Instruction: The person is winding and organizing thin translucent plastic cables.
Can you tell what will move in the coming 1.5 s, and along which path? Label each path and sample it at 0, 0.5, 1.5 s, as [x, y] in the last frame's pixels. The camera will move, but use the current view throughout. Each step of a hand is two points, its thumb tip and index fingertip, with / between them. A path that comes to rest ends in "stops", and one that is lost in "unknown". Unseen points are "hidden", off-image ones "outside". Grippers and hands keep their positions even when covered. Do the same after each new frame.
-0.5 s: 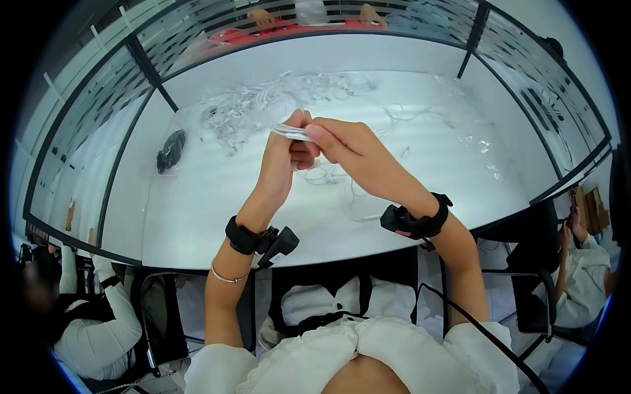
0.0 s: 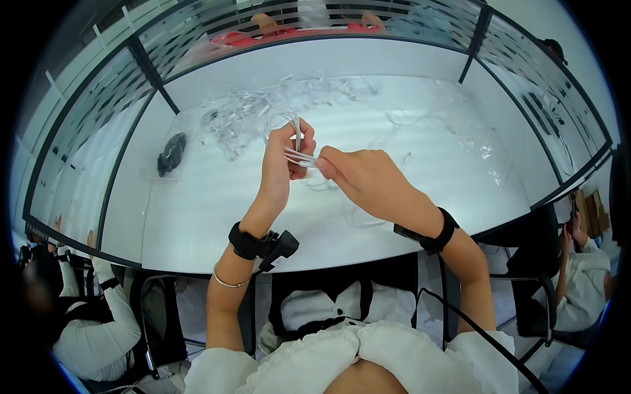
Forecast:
white cable: [294, 150] [316, 159] [307, 152]
left hand: [292, 125]/[303, 147] [325, 158]/[343, 159] [309, 149]/[315, 153]
right hand: [322, 167]/[334, 171] [355, 131]/[368, 161] [333, 177]/[314, 155]

